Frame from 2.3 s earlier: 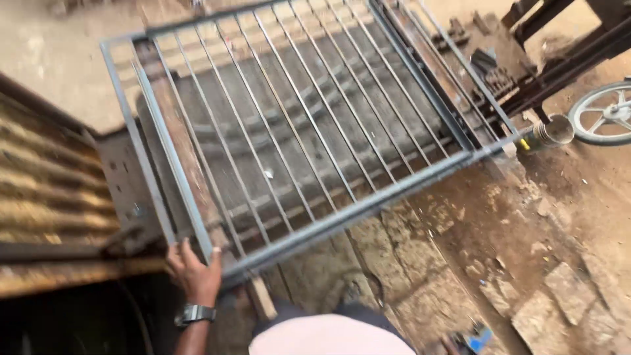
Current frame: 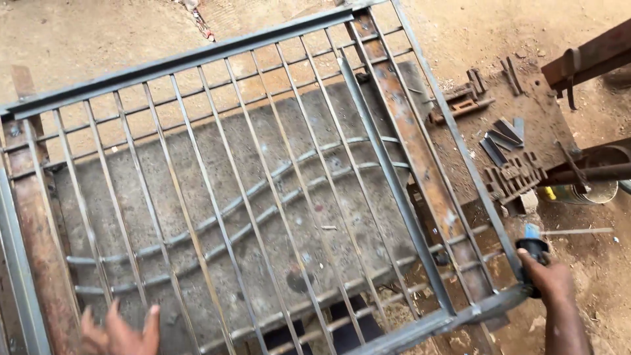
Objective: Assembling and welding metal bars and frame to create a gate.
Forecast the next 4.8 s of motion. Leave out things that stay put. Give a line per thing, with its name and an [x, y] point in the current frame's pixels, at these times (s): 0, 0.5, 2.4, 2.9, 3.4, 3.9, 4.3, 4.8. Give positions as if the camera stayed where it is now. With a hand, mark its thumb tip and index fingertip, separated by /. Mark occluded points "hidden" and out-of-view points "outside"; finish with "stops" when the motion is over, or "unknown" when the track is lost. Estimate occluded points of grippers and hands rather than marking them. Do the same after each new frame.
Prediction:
blue and black welding electrode holder: [532, 256] hidden hidden hidden hidden hidden [506, 208] [506, 208]
long dark steel angle bar: [184, 61] [198, 71] [222, 76] [219, 73] [225, 75] [186, 124] [200, 119] [199, 117]
left hand: [158, 295]/[116, 284] [171, 75]/[145, 52] [136, 83]/[137, 80] [134, 80]/[133, 75] [139, 83]/[134, 77] [134, 107]/[134, 103] [140, 107]/[141, 105] [143, 106]/[144, 105]
right hand: [520, 251]/[534, 253] [372, 57]/[375, 42] unknown

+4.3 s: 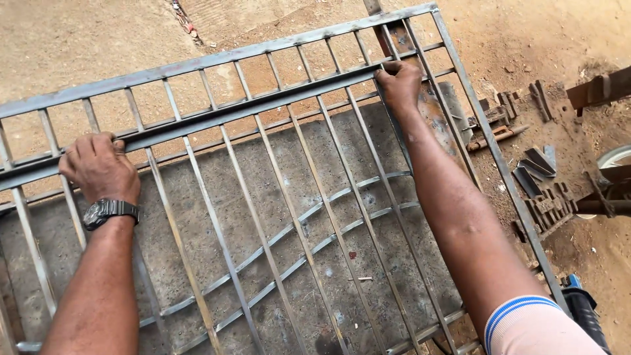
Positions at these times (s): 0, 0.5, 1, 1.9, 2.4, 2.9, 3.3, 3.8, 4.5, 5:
blue and black welding electrode holder: [582, 308] [582, 308] [582, 308] [595, 309] [577, 270] [548, 209] [510, 127] [463, 120] [459, 114] [461, 113]
long dark steel angle bar: [182, 126] [187, 126] [186, 117] [187, 107] [185, 116] [171, 111] [180, 101] [182, 108] [178, 113] [175, 111]
left hand: [113, 149]/[114, 147] [117, 147]/[118, 144] [139, 134]/[119, 136] [152, 128]/[111, 128] [160, 133]/[122, 131] [286, 108]/[261, 80] [307, 89]/[290, 67] [296, 91]/[286, 70] stops
right hand: [378, 72]/[383, 65] [384, 80]/[390, 70] [571, 266]/[603, 281] [553, 314]/[580, 318] unknown

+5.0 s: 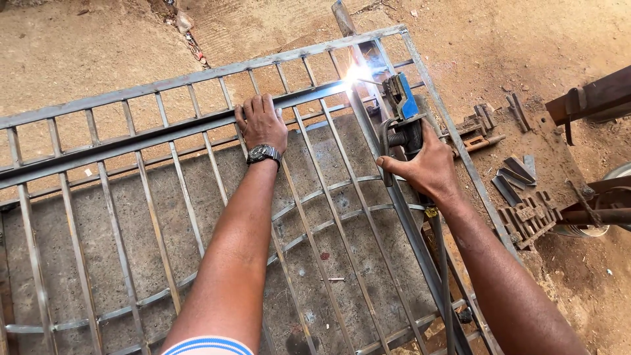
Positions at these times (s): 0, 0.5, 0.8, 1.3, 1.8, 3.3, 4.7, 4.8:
blue and black welding electrode holder: [406, 126] [431, 129] [490, 171] [305, 174] outside outside outside outside
long dark steel angle bar: [170, 132] [167, 129] [144, 124] [179, 95] [202, 87] stops
left hand: [279, 112]/[267, 94] [274, 109]/[263, 93] [266, 109]/[252, 89] [123, 130]/[86, 115] [16, 161]/outside outside outside outside
right hand: [380, 161]/[411, 125] [394, 159]/[426, 131] [521, 165]/[480, 146] unknown

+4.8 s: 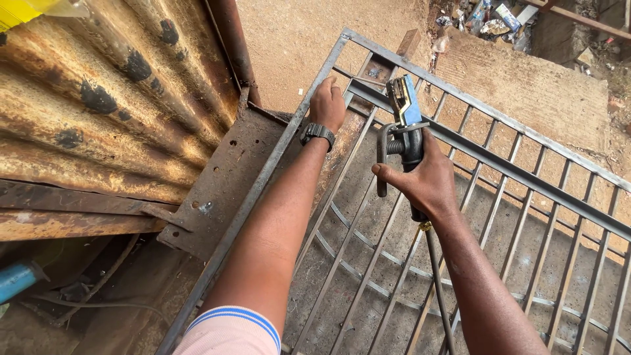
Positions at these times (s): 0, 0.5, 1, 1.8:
left hand: [334, 85]/[332, 77] [320, 76]/[317, 67] stops

